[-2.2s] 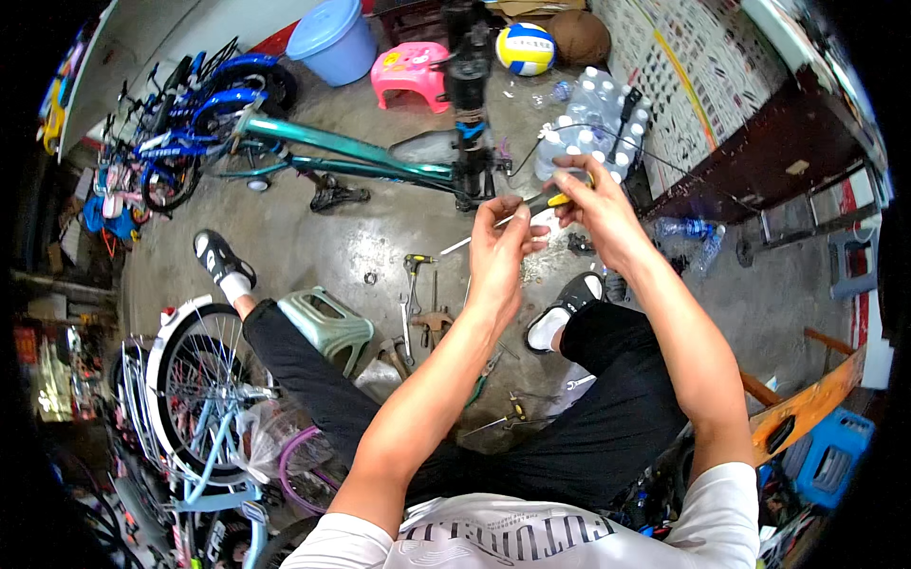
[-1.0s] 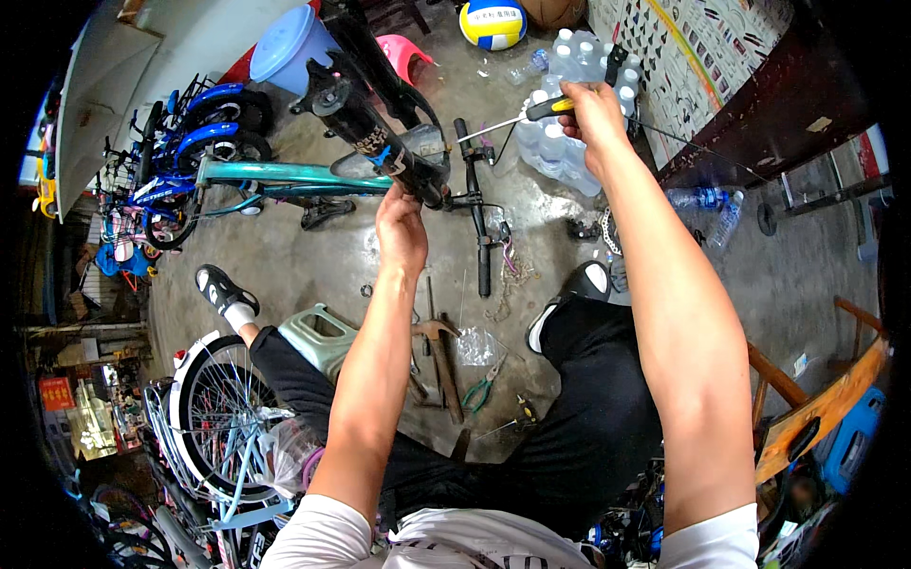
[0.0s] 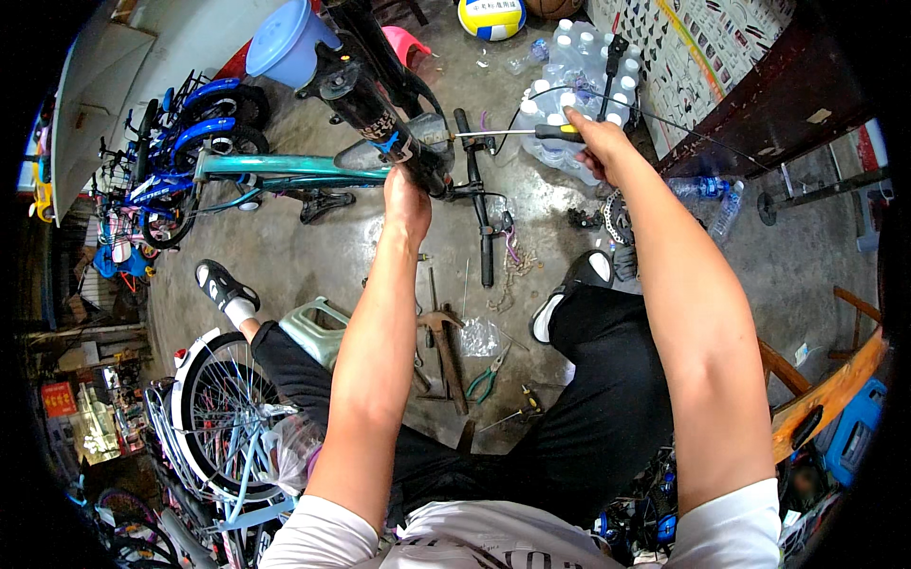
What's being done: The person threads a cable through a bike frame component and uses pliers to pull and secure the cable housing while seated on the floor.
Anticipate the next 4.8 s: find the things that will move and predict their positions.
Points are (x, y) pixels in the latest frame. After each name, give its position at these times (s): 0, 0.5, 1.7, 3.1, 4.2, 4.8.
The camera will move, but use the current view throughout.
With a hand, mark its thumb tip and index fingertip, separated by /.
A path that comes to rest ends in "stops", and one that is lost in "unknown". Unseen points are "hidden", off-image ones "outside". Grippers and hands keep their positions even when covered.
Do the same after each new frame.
yellow and black screwdriver: (544, 132) (545, 130) (527, 205) (532, 207) (553, 190) (542, 176)
black bicycle fork with handlebar: (390, 128) (393, 131) (372, 226) (322, 293) (363, 231) (357, 250)
left hand: (405, 148)/(423, 149) (405, 150)/(426, 150) (393, 230)/(396, 223) (409, 258)/(361, 231) (378, 260)/(391, 246) (339, 229)/(359, 217)
right hand: (564, 108)/(575, 134) (567, 107)/(572, 126) (534, 216)/(553, 222) (543, 227)/(560, 218) (581, 162)/(584, 179) (576, 161)/(577, 150)

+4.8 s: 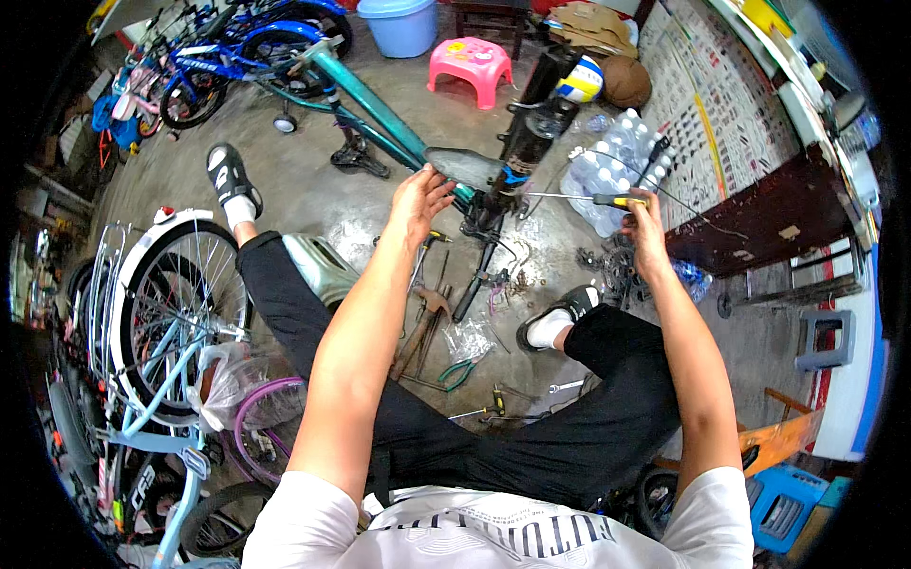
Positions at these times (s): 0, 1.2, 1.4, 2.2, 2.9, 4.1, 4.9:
black bicycle fork with handlebar: (518, 162) (518, 162) (518, 162) (518, 162) (515, 163) (605, 197) (605, 197)
left hand: (424, 167)/(436, 169) (436, 176)/(444, 178) (438, 175)/(445, 179) (443, 181)/(448, 183) (465, 198)/(471, 192) (456, 331)/(458, 332) (459, 364)/(458, 363)
right hand: (631, 196)/(628, 192) (631, 206)/(618, 208) (629, 209)/(617, 210) (627, 209)/(617, 210) (626, 204)/(617, 215) (628, 197)/(622, 193) (647, 191)/(640, 188)

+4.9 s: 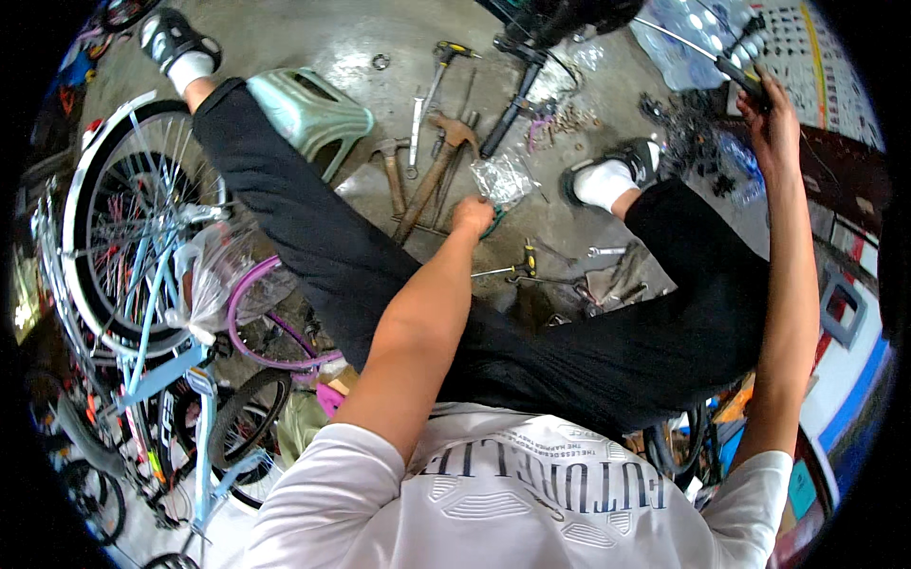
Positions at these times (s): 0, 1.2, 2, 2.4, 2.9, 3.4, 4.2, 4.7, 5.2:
yellow and black screwdriver: (726, 68) (553, 395) (546, 362) (574, 376) (549, 345) (535, 384) (568, 343) (536, 367) (586, 347)
left hand: (489, 206)/(487, 204) (827, 425)/(832, 402) (708, 290)/(707, 266) (712, 289)/(710, 265) (711, 299)/(708, 276) (709, 299)/(706, 279) (704, 322)/(705, 302) stops
right hand: (775, 82)/(762, 72) (555, 385)/(554, 378) (576, 348)/(565, 350) (573, 358)/(563, 369) (560, 350)/(569, 331) (537, 396)/(540, 377) (554, 350)/(568, 343) (532, 381)/(547, 369) (586, 363)/(594, 353)

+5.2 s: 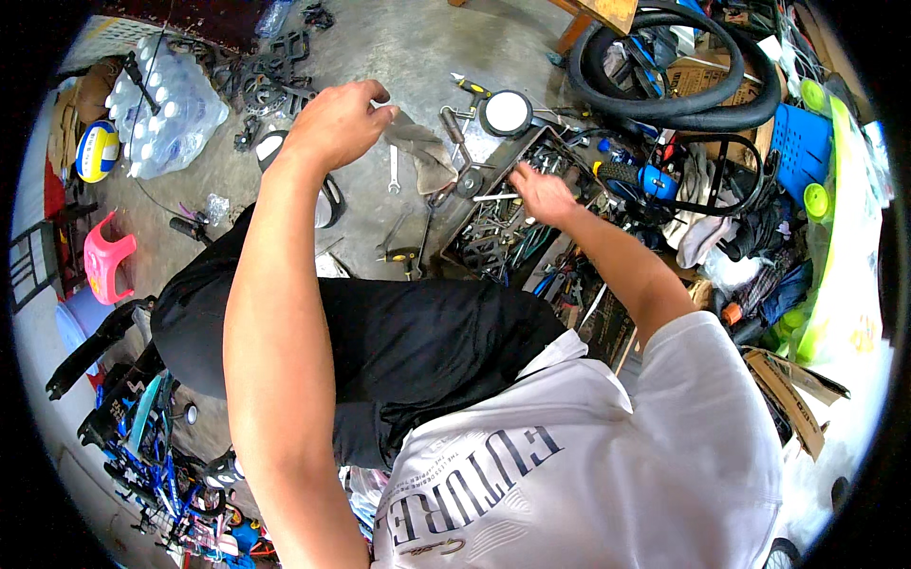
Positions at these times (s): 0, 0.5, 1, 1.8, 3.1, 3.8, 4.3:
yellow and black screwdriver: (510, 196) (522, 189) (533, 230) (577, 235) (535, 291) (517, 237) (506, 226)
metal toolbox full of tools: (521, 211) (521, 211) (521, 211) (521, 211) (521, 211) (515, 165) (515, 161)
left hand: (391, 108)/(376, 99) (397, 107)/(381, 98) (387, 109)/(373, 102) (374, 116)/(361, 109) (362, 141)/(350, 132) (367, 140)/(354, 130) (358, 140)/(345, 130)
right hand: (531, 196)/(521, 184) (544, 196)/(518, 170) (550, 251)/(538, 227) (559, 226)/(569, 238) (547, 256)/(542, 258) (516, 206)/(516, 205) (505, 203)/(520, 197)

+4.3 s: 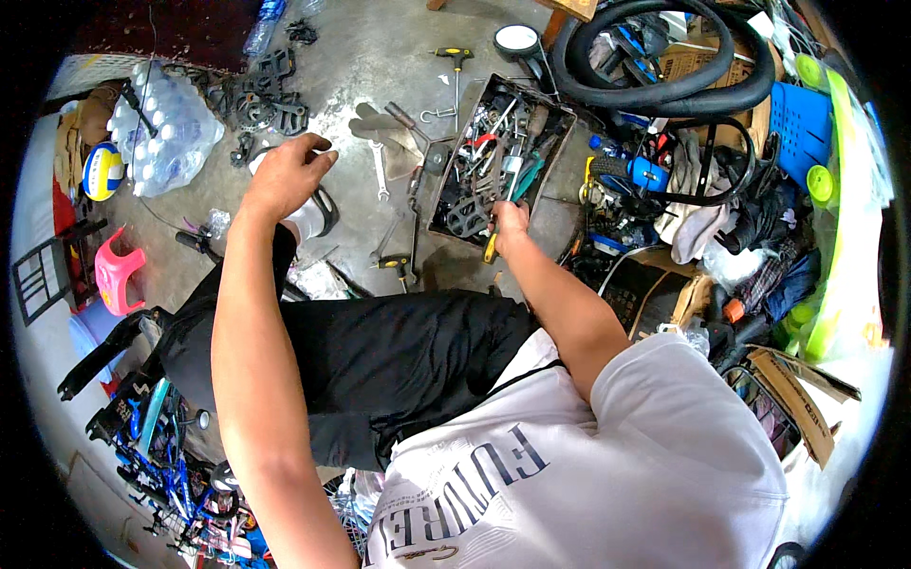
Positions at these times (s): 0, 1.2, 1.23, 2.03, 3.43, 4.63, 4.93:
yellow and black screwdriver: (498, 228) (547, 185) (544, 191) (515, 233) (70, 99) (102, 242) (101, 244)
black bicycle fork with handlebar: (105, 353) (105, 353) (105, 353) (105, 353) (105, 353) (160, 313) (161, 316)
left hand: (332, 153)/(323, 145) (331, 151)/(321, 143) (331, 150)/(321, 142) (338, 145)/(328, 140) (61, 363)/(53, 330) (207, 298)/(201, 296) (207, 300)/(202, 303)
right hand: (495, 205)/(512, 198) (528, 169)/(526, 180) (526, 176)/(524, 187) (489, 204)/(487, 213) unknown

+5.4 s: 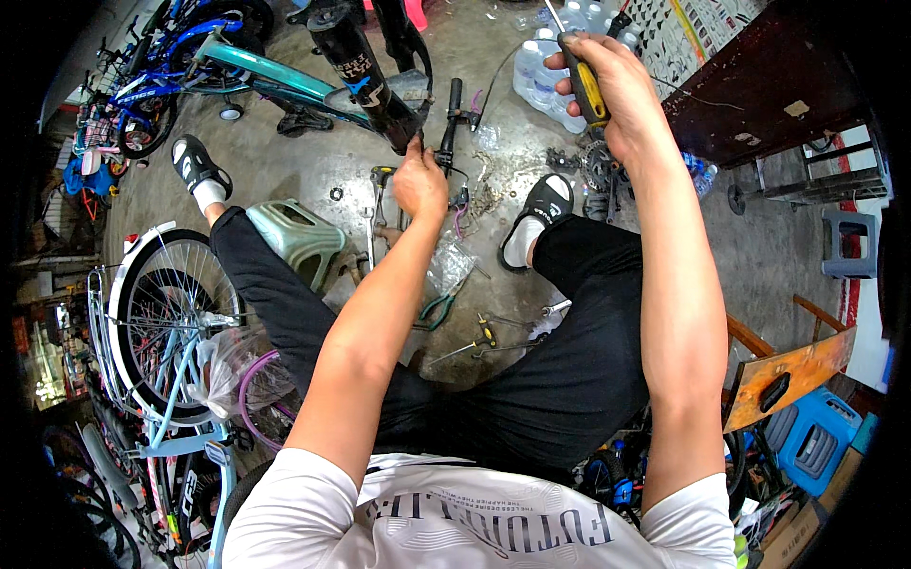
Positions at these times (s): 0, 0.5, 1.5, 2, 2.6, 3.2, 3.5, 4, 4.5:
yellow and black screwdriver: (579, 71) (519, 102) (534, 96) (527, 96) (522, 116) (519, 125) (520, 121) (527, 112) (525, 109)
left hand: (427, 150)/(417, 141) (421, 161)/(413, 143) (419, 164)/(416, 152) stops
right hand: (571, 42)/(564, 41) (524, 99)/(531, 85) (570, 81)/(583, 90) (566, 79)/(578, 88) (550, 103)/(566, 111) (547, 111)/(545, 127) (556, 107)/(554, 126) (576, 98)/(552, 110) (572, 98)/(554, 107)

